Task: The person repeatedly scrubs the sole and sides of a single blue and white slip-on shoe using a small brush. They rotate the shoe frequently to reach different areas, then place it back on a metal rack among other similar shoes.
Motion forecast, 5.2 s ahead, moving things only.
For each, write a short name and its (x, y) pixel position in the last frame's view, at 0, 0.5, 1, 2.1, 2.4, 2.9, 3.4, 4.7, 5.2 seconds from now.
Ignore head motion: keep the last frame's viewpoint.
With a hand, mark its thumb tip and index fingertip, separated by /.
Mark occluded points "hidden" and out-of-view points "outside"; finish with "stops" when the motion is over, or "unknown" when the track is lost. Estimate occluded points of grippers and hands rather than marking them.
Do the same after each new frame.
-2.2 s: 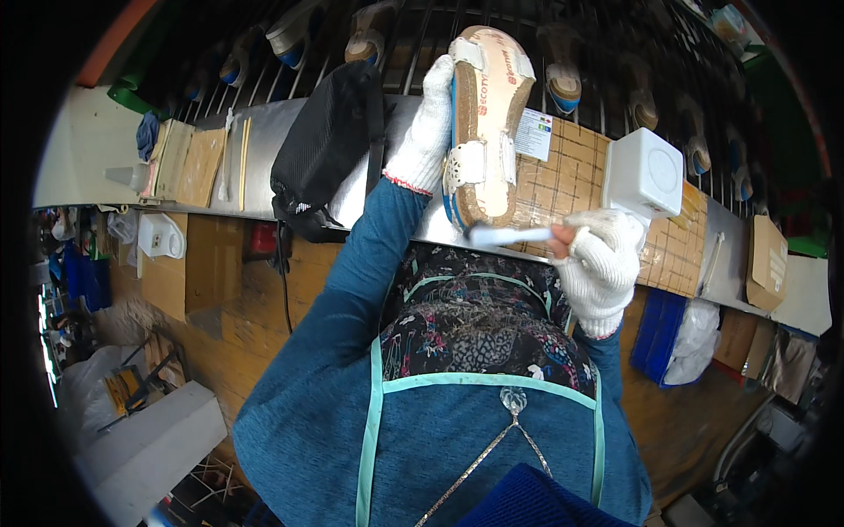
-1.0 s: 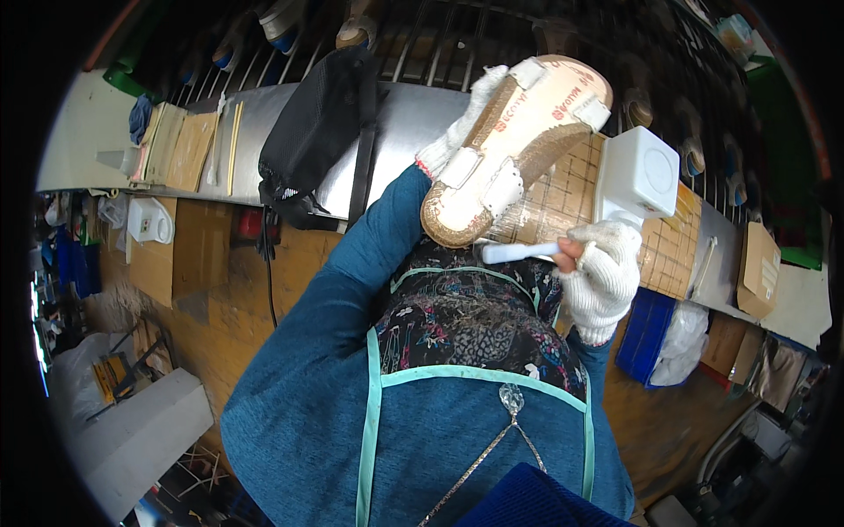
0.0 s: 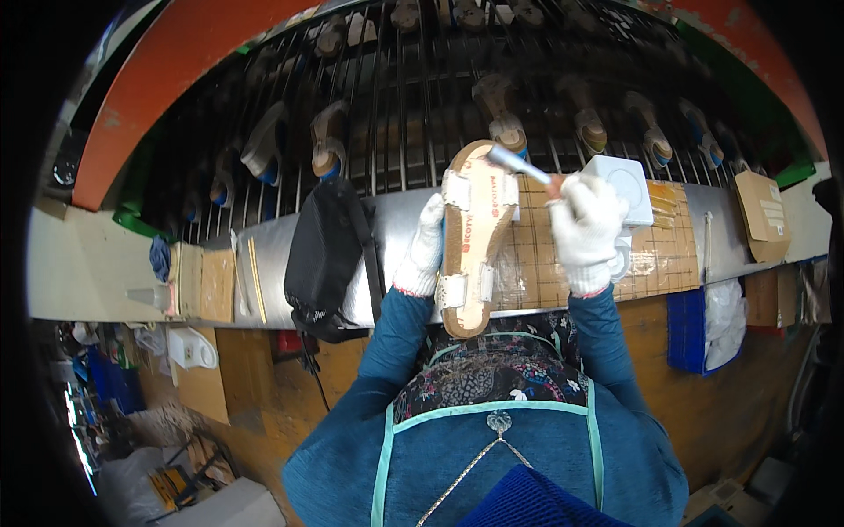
white-strapped cork sandal on blue last: (475, 235) (401, 156) (392, 120) stops
white-strapped cork sandal on blue last: (498, 116) (498, 116) (496, 105) (500, 235) (522, 251) (490, 246) (540, 252) (517, 246) (498, 236)
small pale blue brush: (522, 166) (533, 182) (500, 117) (638, 263) (628, 271) (620, 274) (609, 236) (571, 179) (549, 224)
left hand: (427, 195)/(464, 192) (383, 154)/(419, 157) (362, 161)/(394, 167) (495, 280)/(484, 201) (506, 190)/(544, 178) (405, 198)/(475, 153) (524, 236)/(507, 202) (512, 235)/(488, 203) (494, 224)/(485, 215)
right hand: (549, 194)/(557, 189) (543, 207)/(529, 223) (489, 151)/(519, 138) (641, 279)/(644, 283) (640, 288)/(647, 290) (637, 282)/(638, 292) (635, 255)/(645, 248) (596, 207)/(606, 196) (577, 247)/(585, 238)

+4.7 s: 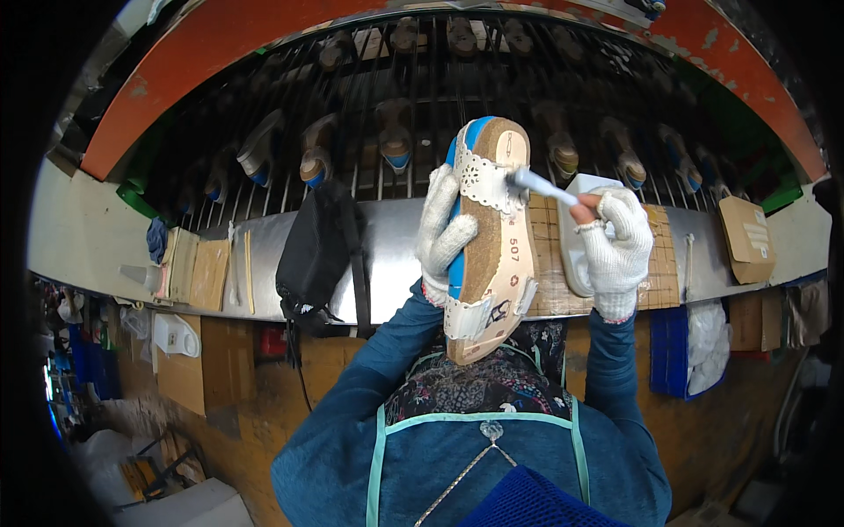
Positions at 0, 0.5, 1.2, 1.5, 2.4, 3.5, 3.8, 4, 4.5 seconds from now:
white-strapped cork sandal on blue last: (489, 240) (471, 228) (462, 224) (467, 217) (459, 210) (470, 206) (473, 209) (479, 211) (480, 215)
small pale blue brush: (546, 188) (525, 230) (515, 232) (515, 260) (512, 265) (515, 254) (516, 294) (510, 290) (519, 278)
left hand: (489, 238)/(468, 206) (473, 228)/(464, 215) (466, 219)/(459, 209) (476, 214)/(461, 197) (469, 207)/(454, 179) (475, 197)/(455, 167) (470, 191)/(456, 160) (479, 200)/(464, 163) (469, 192)/(481, 161)
right hand: (568, 214)/(579, 204) (550, 252)/(558, 244) (537, 253)/(546, 241) (533, 277)/(546, 265) (537, 287)/(542, 280) (539, 274)/(550, 264) (536, 298)/(551, 286) (540, 298)/(552, 289) (546, 289)/(561, 278)

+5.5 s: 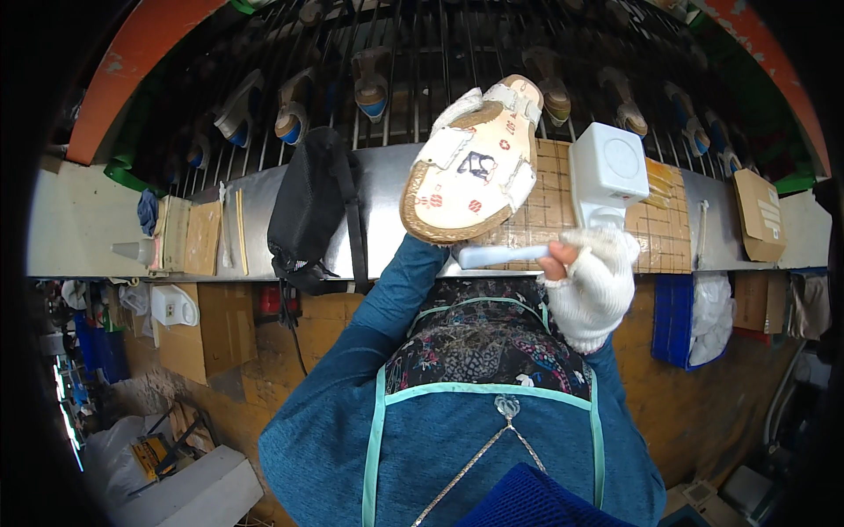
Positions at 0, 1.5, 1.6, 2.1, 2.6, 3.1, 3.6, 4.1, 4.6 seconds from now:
white-strapped cork sandal on blue last: (477, 158) (484, 203) (503, 210) (500, 218) (491, 211) (498, 199) (497, 207) (491, 193) (488, 167)
small pale blue brush: (505, 254) (602, 228) (600, 211) (536, 184) (530, 176) (543, 173) (535, 158) (525, 196) (522, 210)
left hand: (469, 134)/(483, 101) (438, 143)/(495, 160) (464, 143)/(507, 156) (482, 184)/(497, 192) (469, 173)/(491, 177) (461, 124)/(496, 130) (470, 146)/(491, 146) (453, 124)/(479, 126) (449, 97)/(470, 99)
right hand: (541, 251)/(557, 241) (620, 250)/(625, 248) (616, 239)/(627, 232) (560, 210)/(571, 202) (558, 196)/(569, 187) (569, 195)/(577, 186) (564, 186)/(573, 175) (551, 213)/(562, 201) (552, 224)/(560, 211)

